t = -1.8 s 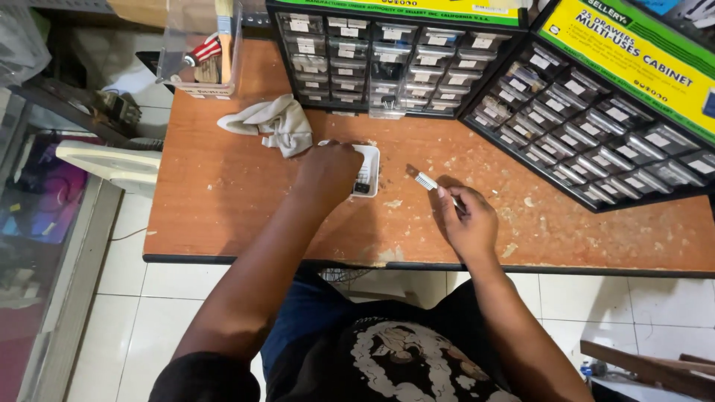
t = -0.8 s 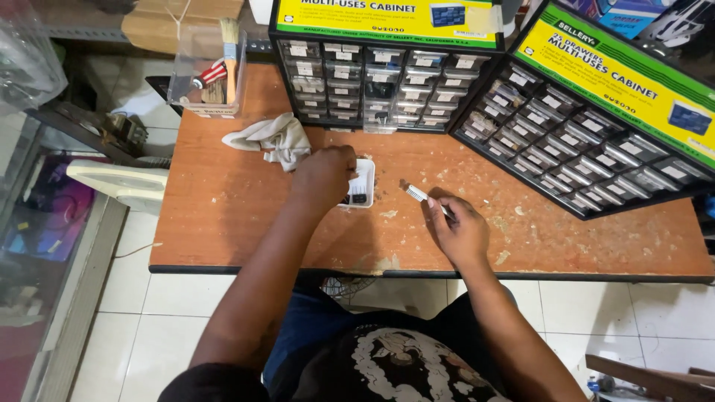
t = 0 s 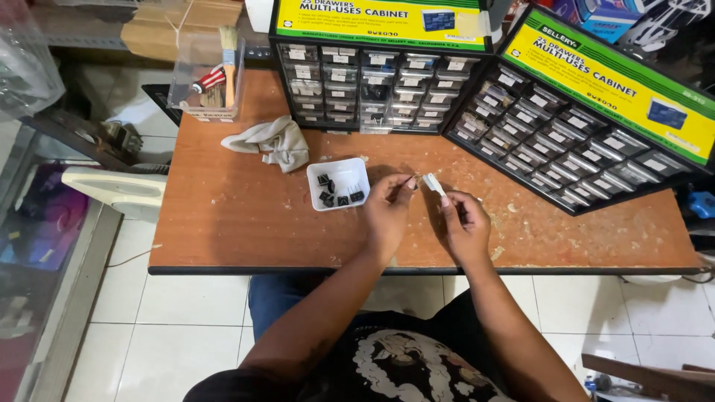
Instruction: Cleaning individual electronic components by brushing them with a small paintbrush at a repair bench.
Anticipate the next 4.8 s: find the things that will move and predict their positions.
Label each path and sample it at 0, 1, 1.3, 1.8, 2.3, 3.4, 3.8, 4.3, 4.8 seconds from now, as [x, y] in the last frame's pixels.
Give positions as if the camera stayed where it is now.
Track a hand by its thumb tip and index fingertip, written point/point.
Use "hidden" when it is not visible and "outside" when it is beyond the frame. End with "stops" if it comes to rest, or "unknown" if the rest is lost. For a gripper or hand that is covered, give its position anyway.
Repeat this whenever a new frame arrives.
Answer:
white toothbrush: [441, 193] [429, 202] [428, 201] [435, 189] [430, 195] [426, 200] stops
right hand: [444, 199]/[443, 195] [427, 205]/[431, 201] [426, 208]/[430, 203] [437, 195]/[438, 191] [433, 197]/[432, 195] [422, 204]/[422, 197] stops

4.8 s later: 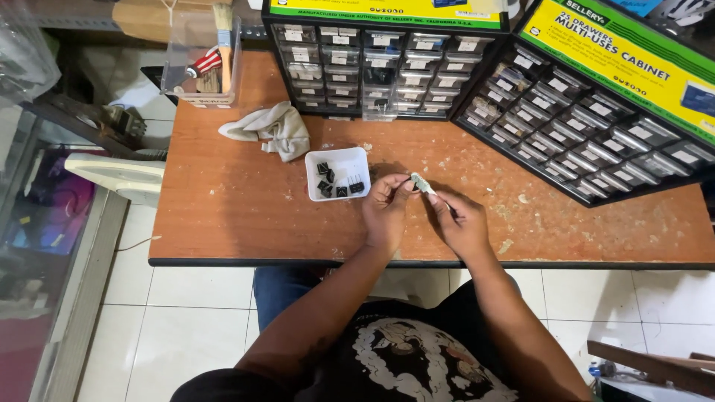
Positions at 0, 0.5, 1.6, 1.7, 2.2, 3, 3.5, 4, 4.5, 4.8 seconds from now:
white toothbrush: [431, 192] [438, 189] [439, 186] [437, 186] [431, 191] [456, 216] [427, 182] [427, 195] [435, 205] [447, 221]
right hand: [429, 195]/[427, 192] [437, 192]/[436, 188] [442, 191]/[437, 190] [441, 190]/[435, 191] [432, 195]/[429, 193] [458, 222]/[455, 218] [427, 187]/[420, 187] [427, 199]/[422, 198] [434, 210]/[432, 210] [445, 227]/[443, 227]

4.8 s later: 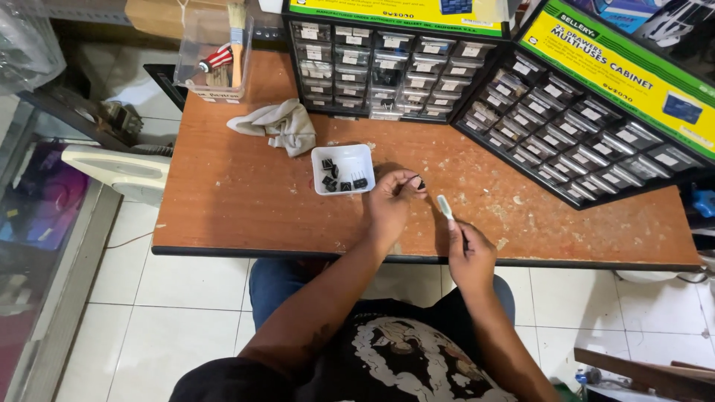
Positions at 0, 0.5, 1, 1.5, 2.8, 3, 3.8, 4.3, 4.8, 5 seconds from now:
white toothbrush: [450, 218] [443, 191] [452, 202] [452, 184] [461, 176] [449, 191] [443, 186] [452, 180] [455, 173] [443, 187]
black electronic component with pins: [421, 184] [424, 184] [425, 187] [435, 197] [425, 177] [430, 180] [426, 177] [423, 180] [426, 179] [428, 177]
left hand: [414, 180]/[414, 176] [419, 179]/[415, 176] [421, 177]/[418, 174] [436, 186]/[434, 184] [427, 185]/[430, 181] stops
right hand: [449, 223]/[446, 223] [444, 199]/[445, 191] [453, 210]/[456, 204] [441, 189]/[441, 192] [468, 173]/[467, 176] [451, 186]/[459, 186] [442, 182]/[454, 188] [455, 176]/[461, 185] [453, 171]/[465, 179] [443, 180]/[456, 185]

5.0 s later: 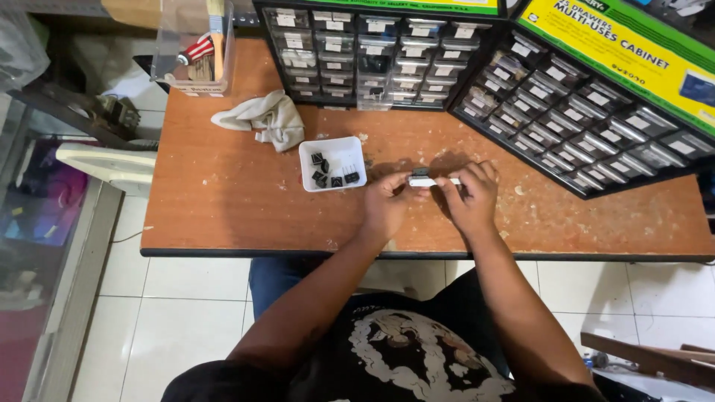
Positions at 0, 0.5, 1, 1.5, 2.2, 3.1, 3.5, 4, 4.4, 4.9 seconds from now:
white toothbrush: [436, 182] [438, 172] [430, 183] [415, 179] [421, 178] [432, 179] [433, 178] [426, 190] [428, 187] [435, 190]
black electronic component with pins: [420, 172] [417, 175] [401, 192] [400, 180] [395, 183] [408, 186] [410, 188] [412, 190] [410, 190] [413, 195]
left hand: [416, 182]/[418, 176] [424, 178]/[421, 176] [402, 195]/[402, 192] [401, 188]/[404, 187] [400, 188]/[402, 185] [411, 187]/[410, 181] [410, 187]/[412, 181] stops
right hand: [434, 175]/[449, 180] [437, 165]/[449, 176] [431, 177]/[444, 181] [414, 172]/[430, 172] [424, 171]/[435, 173] [432, 160]/[441, 177] [436, 153]/[445, 176] [427, 163]/[440, 183] [432, 161]/[440, 180] [433, 164]/[443, 183]

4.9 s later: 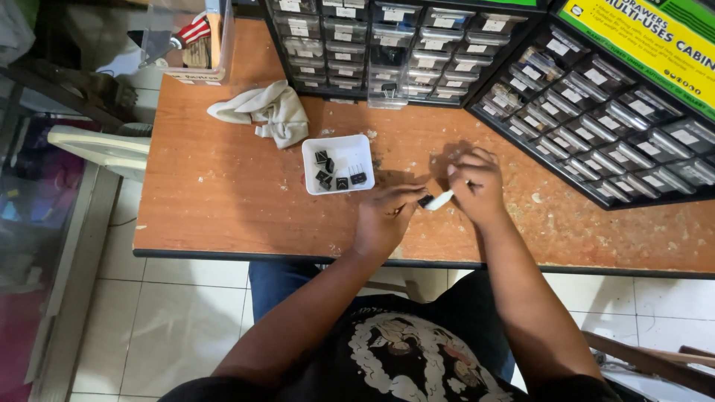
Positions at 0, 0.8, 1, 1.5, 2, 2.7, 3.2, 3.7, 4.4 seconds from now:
white toothbrush: [449, 194] [458, 181] [457, 181] [456, 182] [456, 182] [455, 182] [459, 177] [460, 157] [443, 167]
black electronic component with pins: [426, 201] [388, 125] [385, 78] [380, 74] stops
black electronic component with pins: [328, 164] hidden hidden hidden hidden [370, 152] [404, 173] [393, 167] [384, 169]
left hand: [418, 191]/[423, 191] [390, 143]/[383, 134] [400, 94]/[373, 57] [338, 147]/[334, 133] [317, 162]/[324, 161] [367, 163]/[364, 142] [405, 184]/[398, 164] [395, 181]/[391, 159] [379, 176]/[377, 163]
right hand: [449, 166]/[458, 187] [462, 151]/[470, 183] [463, 153]/[470, 182] [460, 150]/[467, 183] [460, 152]/[468, 181] [458, 153]/[468, 182] [466, 148]/[467, 178] [463, 152]/[468, 161] [445, 165]/[458, 172]

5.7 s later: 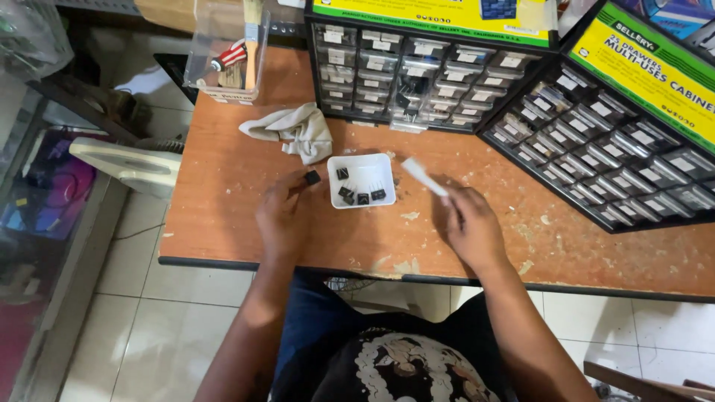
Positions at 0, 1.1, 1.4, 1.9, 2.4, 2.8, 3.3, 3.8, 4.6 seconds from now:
white toothbrush: [431, 183] hidden hidden [334, 140] stops
black electronic component with pins: [312, 178] [326, 180] [327, 178] [332, 176] [448, 205] [436, 209] stops
wooden paintbrush with red tip: [251, 44] [257, 20] [304, 54] [428, 142] [505, 180] [498, 179] [491, 185] [497, 196] [503, 196]
left hand: [314, 187]/[305, 175] [325, 192]/[320, 176] [326, 190]/[318, 173] [330, 183]/[325, 173] [444, 208]/[445, 195] [431, 213]/[435, 201] stops
right hand: [449, 202]/[443, 189] [251, 84]/[242, 72] [234, 41]/[230, 39] [416, 138]/[426, 125] [512, 171]/[524, 170] [504, 171]/[520, 166] [488, 178]/[505, 174] [489, 188]/[511, 188] [499, 185]/[518, 182]

